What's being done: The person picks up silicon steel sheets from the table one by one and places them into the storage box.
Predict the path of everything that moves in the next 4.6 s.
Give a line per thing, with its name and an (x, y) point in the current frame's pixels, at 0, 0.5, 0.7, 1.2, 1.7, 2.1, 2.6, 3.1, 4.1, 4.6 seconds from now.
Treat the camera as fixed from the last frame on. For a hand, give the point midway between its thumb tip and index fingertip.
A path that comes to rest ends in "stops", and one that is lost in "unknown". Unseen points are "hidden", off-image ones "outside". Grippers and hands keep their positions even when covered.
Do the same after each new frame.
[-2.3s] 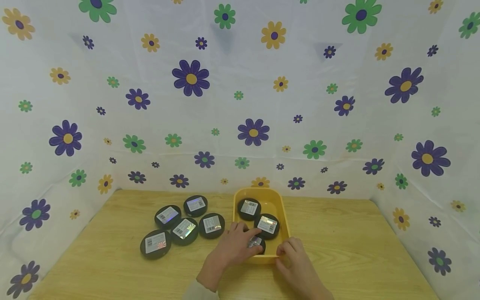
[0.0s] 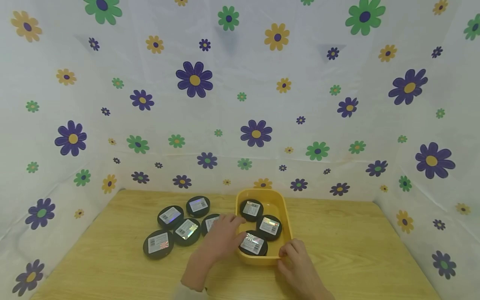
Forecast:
black round disc with label: (158, 244) (158, 244) (158, 244) (158, 244) (158, 244) (158, 244) (159, 243) (159, 241) (158, 237) (166, 227)
left hand: (238, 222) (215, 215) (208, 213) (181, 212) (156, 223) (149, 234) (153, 239) (162, 233) (158, 228) (168, 218)

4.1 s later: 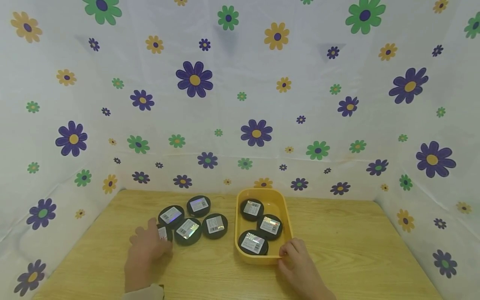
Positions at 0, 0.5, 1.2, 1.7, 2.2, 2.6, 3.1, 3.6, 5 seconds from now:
black round disc with label: (158, 237) (166, 227) (194, 221) (205, 221) (216, 222) (226, 223) (230, 225) (234, 228) (256, 218)
left hand: (159, 228) (168, 217) (194, 212) (205, 212) (216, 213) (224, 215) (229, 218) (233, 220) (254, 212)

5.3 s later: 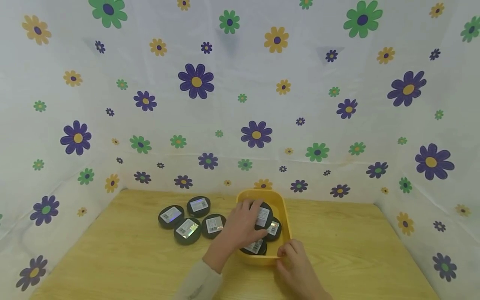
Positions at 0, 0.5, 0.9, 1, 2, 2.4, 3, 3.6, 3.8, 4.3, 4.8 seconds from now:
black round disc with label: (259, 216) (270, 217) (272, 223) stops
left hand: (256, 211) (265, 211) (267, 216) (267, 217) (266, 216) (260, 211) (199, 206) (177, 207) (173, 207) (165, 209) (163, 211)

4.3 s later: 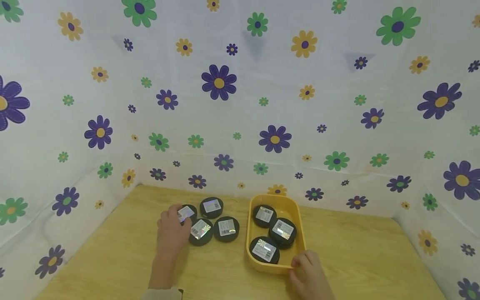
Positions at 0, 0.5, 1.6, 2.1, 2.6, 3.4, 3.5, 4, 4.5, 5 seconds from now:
left hand: (180, 208) (178, 210) (186, 217) (189, 218) (193, 220) (196, 224) stops

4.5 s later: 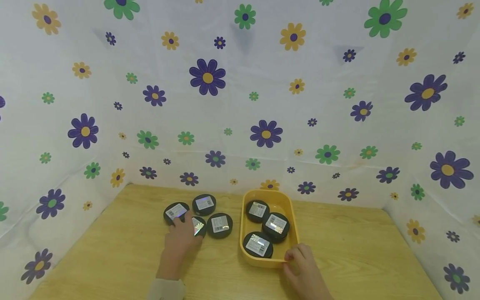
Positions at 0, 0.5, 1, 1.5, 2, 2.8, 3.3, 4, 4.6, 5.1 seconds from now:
black round disc with label: (193, 227) (194, 228) (194, 231) (194, 233) (194, 233) (194, 233) (195, 234) (196, 226) (200, 223) (207, 221)
left hand: (190, 220) (190, 221) (190, 223) (191, 231) (192, 228) (192, 228) (193, 225) (194, 219) (199, 215) (205, 212)

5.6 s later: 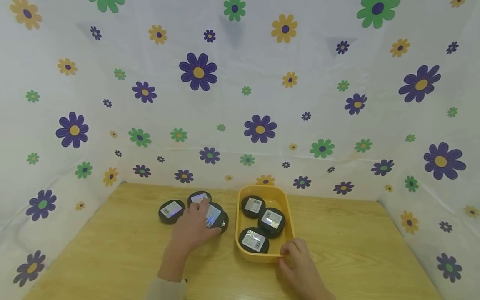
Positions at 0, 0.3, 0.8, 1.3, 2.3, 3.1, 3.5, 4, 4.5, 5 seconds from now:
black round disc with label: (211, 215) (223, 211) (238, 204) (251, 202) (254, 202) stops
left hand: (209, 209) (220, 205) (235, 199) (247, 199) (249, 197) (250, 198) (250, 198) (250, 197) (248, 196) (234, 193)

